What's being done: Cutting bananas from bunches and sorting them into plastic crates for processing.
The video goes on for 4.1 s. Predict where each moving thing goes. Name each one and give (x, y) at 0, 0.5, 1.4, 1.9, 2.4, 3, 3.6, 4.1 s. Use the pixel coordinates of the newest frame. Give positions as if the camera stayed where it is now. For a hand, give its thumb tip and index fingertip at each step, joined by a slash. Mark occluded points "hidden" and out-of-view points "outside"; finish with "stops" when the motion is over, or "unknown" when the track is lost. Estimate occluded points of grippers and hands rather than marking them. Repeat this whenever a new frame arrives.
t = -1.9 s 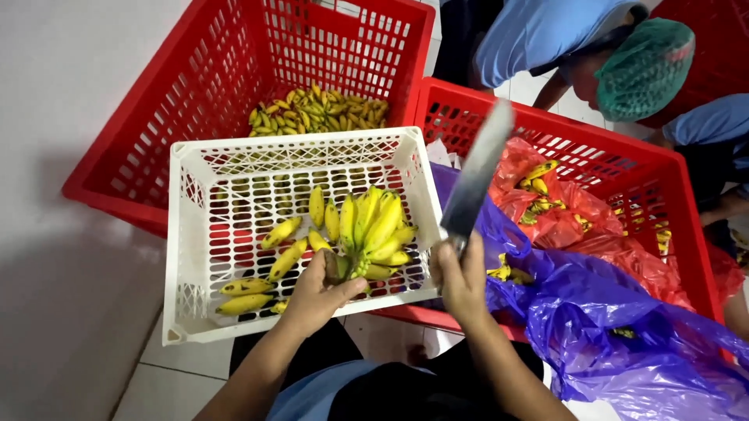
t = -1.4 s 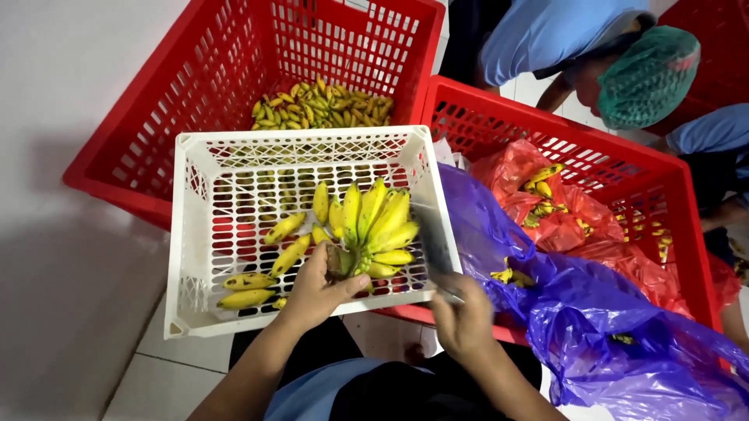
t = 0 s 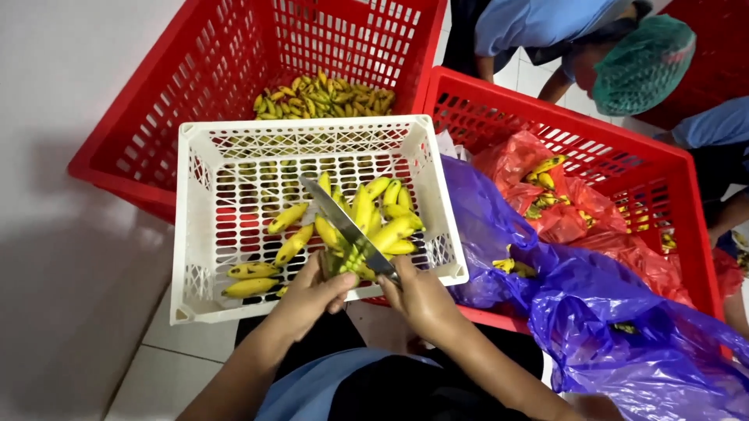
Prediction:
large kitchen knife: (352, 233) (368, 294) (347, 299) (342, 296) (354, 283) (389, 257) (699, 309) (722, 319)
small banana bunch with green stalk: (364, 237) (374, 278) (358, 273) (358, 275) (357, 305) (371, 321) (641, 347) hidden
purple plastic bag of bananas: (486, 240) (486, 240) (486, 240) (486, 240) (486, 240) (486, 240) (486, 240) (508, 245)
left hand: (350, 279)/(348, 266) (371, 337)/(374, 313) (353, 311)/(361, 308) (358, 313)/(364, 296) (353, 310)/(362, 311) (378, 332)/(379, 307) (541, 374)/(558, 307) (507, 224)/(508, 210)
right hand: (384, 285)/(391, 272) (406, 333)/(411, 315) (410, 309)/(406, 298) (385, 310)/(385, 292) (402, 309)/(408, 291) (414, 320)/(421, 302) (622, 345)/(630, 336) (642, 315)/(664, 323)

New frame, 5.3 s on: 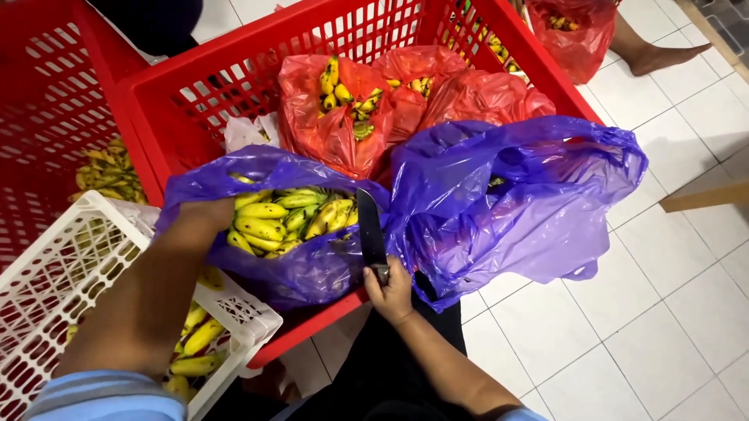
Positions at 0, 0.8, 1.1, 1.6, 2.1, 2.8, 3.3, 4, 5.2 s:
large kitchen knife: (372, 236) (360, 245) (361, 244) (354, 234) (453, 226) outside outside outside outside
large yellow banana bunch: (264, 222) (265, 215) (276, 201) (285, 189) (177, 280) outside outside outside outside
left hand: (261, 193)/(251, 193) (267, 188)/(251, 183) (266, 185)/(250, 176) (264, 180)/(269, 157) (222, 250)/(229, 236) outside/(31, 402) outside outside outside
right hand: (366, 270)/(376, 270) (361, 270)/(372, 271) (364, 271)/(374, 273) (358, 269)/(369, 266) (419, 282)/(419, 270) outside outside outside (157, 412)/(146, 404)

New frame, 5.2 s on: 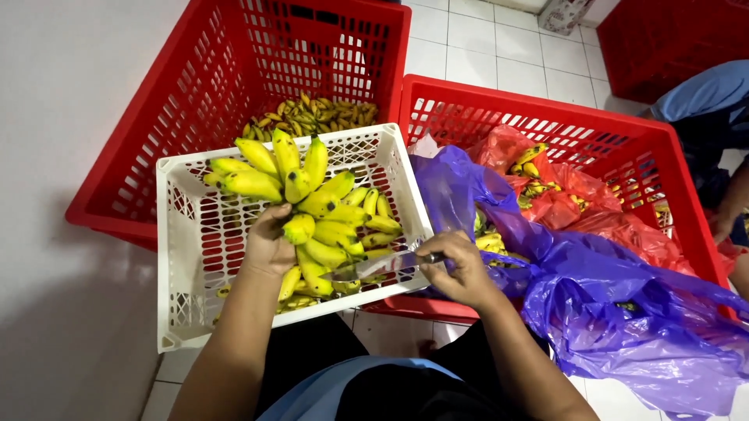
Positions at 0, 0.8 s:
large kitchen knife: (380, 265) (384, 241)

